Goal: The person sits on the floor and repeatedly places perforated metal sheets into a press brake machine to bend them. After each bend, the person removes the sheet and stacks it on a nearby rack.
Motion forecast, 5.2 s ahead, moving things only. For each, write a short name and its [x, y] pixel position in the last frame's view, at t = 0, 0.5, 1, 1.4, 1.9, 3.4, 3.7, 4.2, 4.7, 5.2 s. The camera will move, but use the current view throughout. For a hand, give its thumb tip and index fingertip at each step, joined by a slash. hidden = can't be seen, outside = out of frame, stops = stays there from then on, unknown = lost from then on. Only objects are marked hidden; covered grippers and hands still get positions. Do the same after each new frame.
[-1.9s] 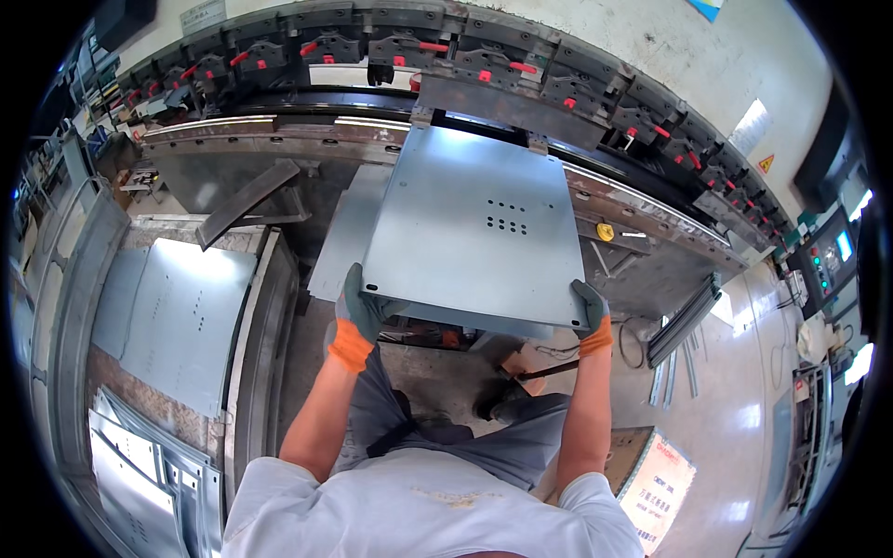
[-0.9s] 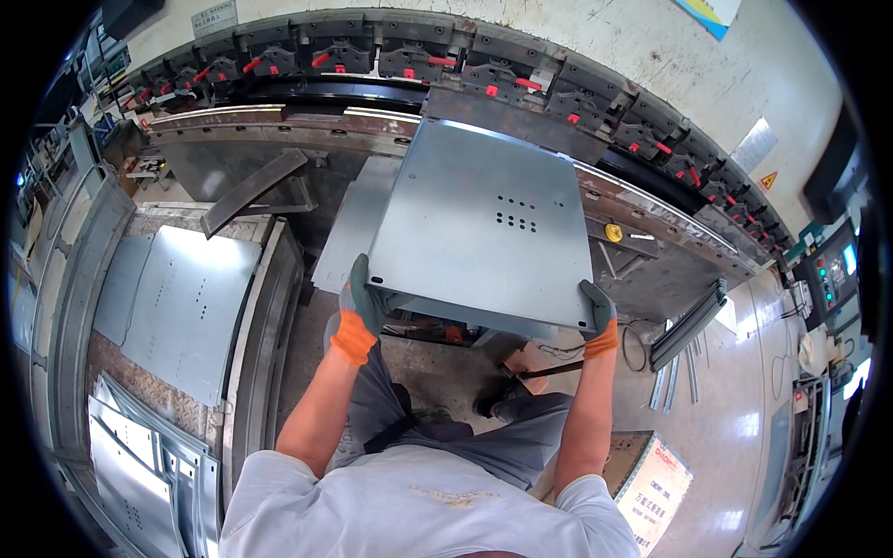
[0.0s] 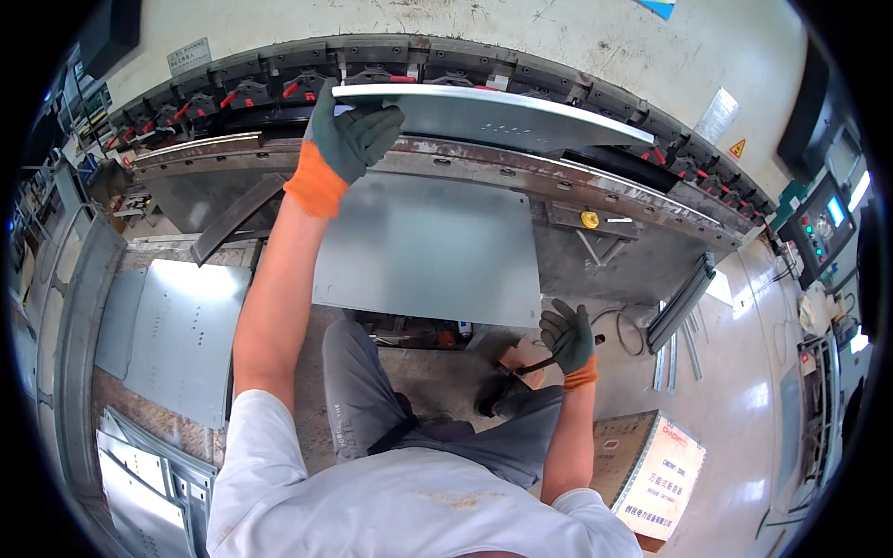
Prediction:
perforated metal sheet with a cluster of holes: [495, 121] [493, 121] [497, 125] [497, 125] [509, 222] [474, 205] stops
left hand: [332, 81]/[381, 99] [345, 83]/[399, 109] [360, 91]/[400, 103] [365, 95]/[397, 93] [400, 235]/[421, 234] [416, 245]/[427, 248] [418, 245]/[427, 247] [418, 245]/[430, 247] [418, 247]/[427, 247] [418, 234]/[430, 236]
right hand: [584, 308]/[557, 302] [558, 316]/[531, 313] [545, 317]/[520, 313] [541, 319]/[516, 317] [527, 336]/[508, 315] [596, 250]/[586, 245] [594, 249]/[588, 246] [594, 249]/[591, 244] [594, 249]/[591, 245] [608, 240]/[595, 235]

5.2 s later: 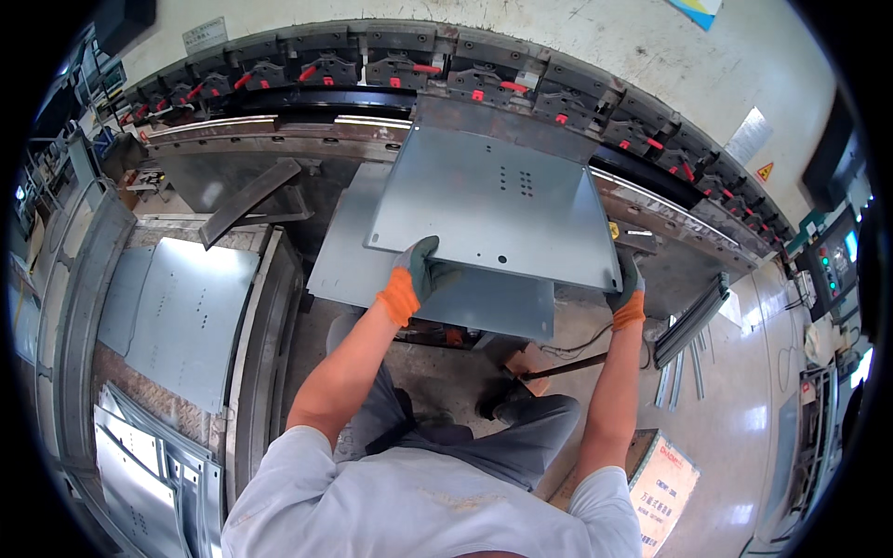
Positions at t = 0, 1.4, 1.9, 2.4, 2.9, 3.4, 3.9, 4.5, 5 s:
perforated metal sheet with a cluster of holes: [495, 204] [541, 165] [538, 166] [445, 197] [113, 432] [127, 485] [136, 489] [143, 485] [143, 485]
perforated metal sheet with rows of holes: [458, 293] [458, 293] [458, 293] [458, 293] [458, 293] [458, 293] [458, 293] [420, 278] [546, 343]
left hand: [431, 236]/[443, 239] [508, 136]/[504, 107] [500, 128]/[502, 107] [429, 142]/[435, 117] [102, 428]/[103, 426] [130, 543]/[131, 549] [165, 471]/[150, 470] [373, 297]/[354, 259] [407, 326]/[402, 310]
right hand: [627, 256]/[614, 250] [490, 398]/[486, 392] [491, 397]/[493, 394] [491, 399]/[488, 392] [480, 376]/[472, 373] [448, 397]/[442, 384] [455, 339]/[443, 333] [463, 329]/[439, 332] [520, 389]/[516, 381]

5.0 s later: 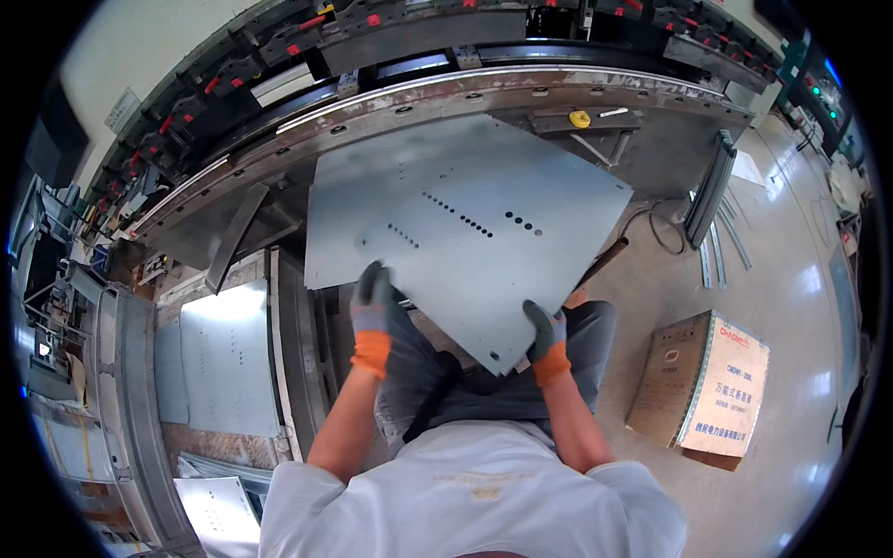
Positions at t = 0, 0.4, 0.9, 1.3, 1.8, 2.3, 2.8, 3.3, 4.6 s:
perforated metal sheet with rows of holes: [481, 234] [483, 215] [436, 163] [439, 164] [442, 167] [447, 166] [442, 161] [417, 40] [420, 47]
left hand: [391, 279]/[386, 267] [352, 300]/[372, 283] [362, 237]/[370, 227] [356, 233]/[362, 223] [353, 238]/[358, 228] [355, 236]/[360, 228] [347, 227]/[357, 219] [219, 76]/[297, 56] [260, 66]/[303, 62]
right hand: [532, 304]/[527, 298] [581, 288]/[569, 272] [553, 151]/[538, 153] [575, 150]/[546, 148] [541, 273]/[523, 265] [529, 238]/[507, 240] [526, 234]/[502, 234] [547, 252]/[523, 242] [532, 263]/[512, 253]

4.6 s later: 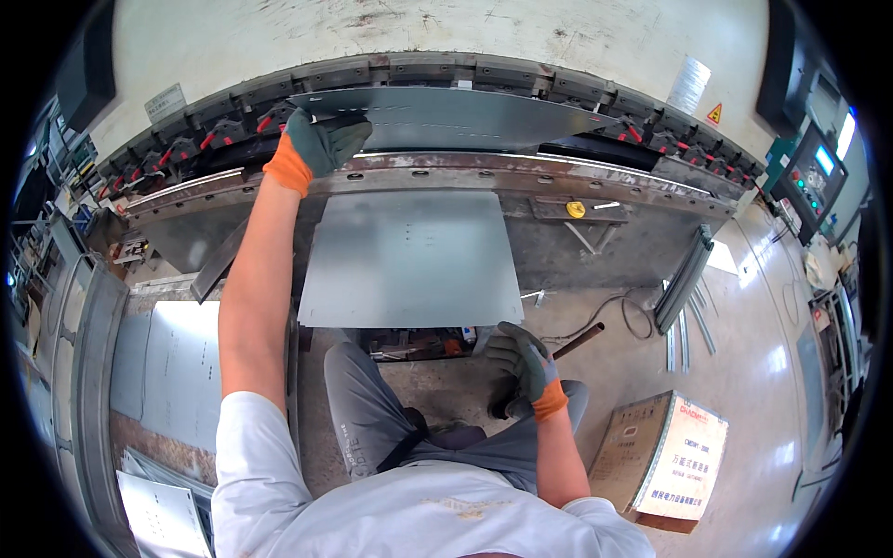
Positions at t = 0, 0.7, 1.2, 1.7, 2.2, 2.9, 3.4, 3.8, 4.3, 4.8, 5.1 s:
perforated metal sheet with rows of holes: [449, 119] [444, 219] [530, 265] [489, 241] [447, 226] [454, 219] [453, 215] [455, 213] [442, 170] [463, 133] [480, 131]
left hand: [315, 100]/[354, 109] [330, 229]/[350, 219] [459, 275]/[486, 282] [370, 289]/[380, 275] [358, 271]/[367, 267] [360, 265]/[370, 260] [358, 264]/[367, 258] [356, 261]/[366, 258] [317, 171]/[357, 166] [310, 118]/[361, 135] [349, 128]/[366, 120]
right hand: [523, 338]/[504, 328] [457, 355]/[478, 304] [551, 336]/[554, 319] [574, 316]/[575, 297] [539, 267]/[536, 252] [549, 263]/[548, 249] [549, 259]/[547, 247] [552, 258]/[551, 245] [593, 244]/[554, 226] [549, 297]/[525, 287] [530, 317]/[509, 307]

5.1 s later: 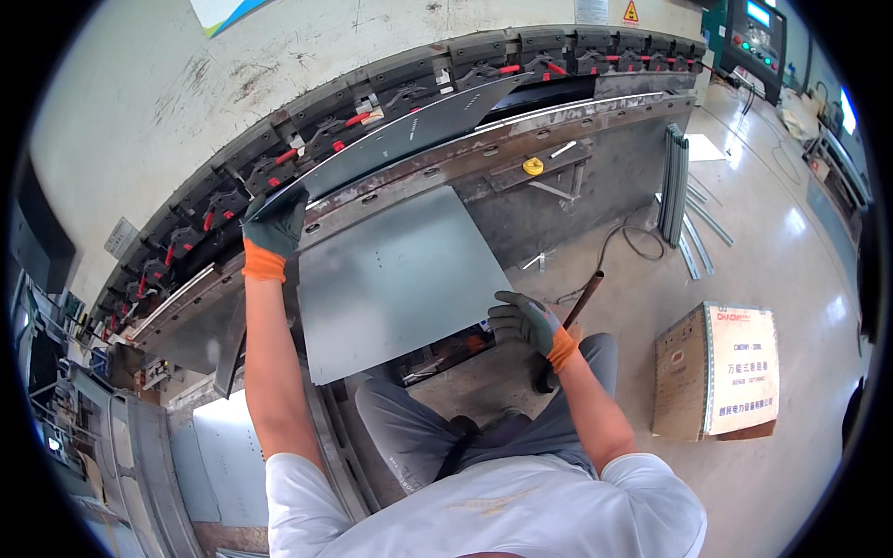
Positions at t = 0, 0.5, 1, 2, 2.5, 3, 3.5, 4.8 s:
perforated metal sheet with rows of holes: [393, 142] [371, 152] [381, 147] [454, 286] [403, 261] [405, 255] [404, 255] [355, 155]
left hand: [272, 199]/[284, 184] [260, 199]/[284, 184] [261, 198]/[283, 182] [350, 355]/[358, 338] [345, 350]/[348, 339] [351, 344]/[355, 333] [350, 341]/[353, 333] [207, 225]/[258, 195]
right hand: [519, 299]/[497, 297] [518, 307]/[498, 307] [510, 309]/[491, 307] [559, 324]/[548, 311] [507, 247]/[499, 252] [510, 238]/[501, 240] [508, 236]/[501, 239] [533, 232]/[501, 250]

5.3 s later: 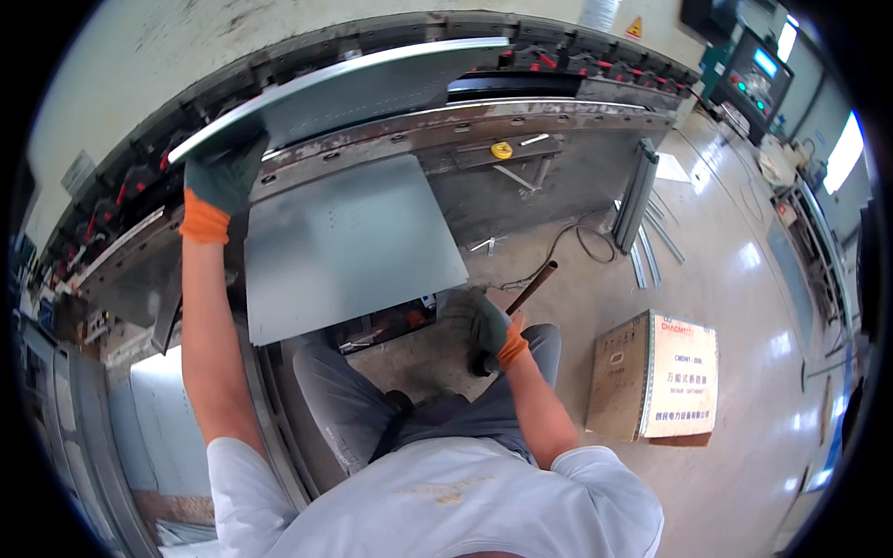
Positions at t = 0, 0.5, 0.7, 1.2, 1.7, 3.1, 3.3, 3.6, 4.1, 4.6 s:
perforated metal sheet with rows of holes: [349, 95] [352, 88] [352, 87] [354, 139] [442, 227] [365, 183] [365, 183] [366, 183] [364, 185] [340, 154]
left hand: [261, 149]/[261, 132] [249, 150]/[257, 126] [244, 147]/[252, 123] [221, 163]/[243, 154] [330, 213]/[359, 207] [287, 257]/[297, 243] [286, 257]/[297, 244] [286, 256]/[299, 243] [285, 255]/[298, 243] [232, 189]/[270, 172]
right hand: [475, 292]/[452, 292] [451, 298]/[430, 298] [444, 301]/[425, 298] [440, 303]/[417, 302] [534, 318]/[530, 312] [497, 187]/[491, 171] [497, 188]/[491, 172] [498, 189]/[493, 172] [499, 186]/[494, 174] [558, 164]/[532, 165]

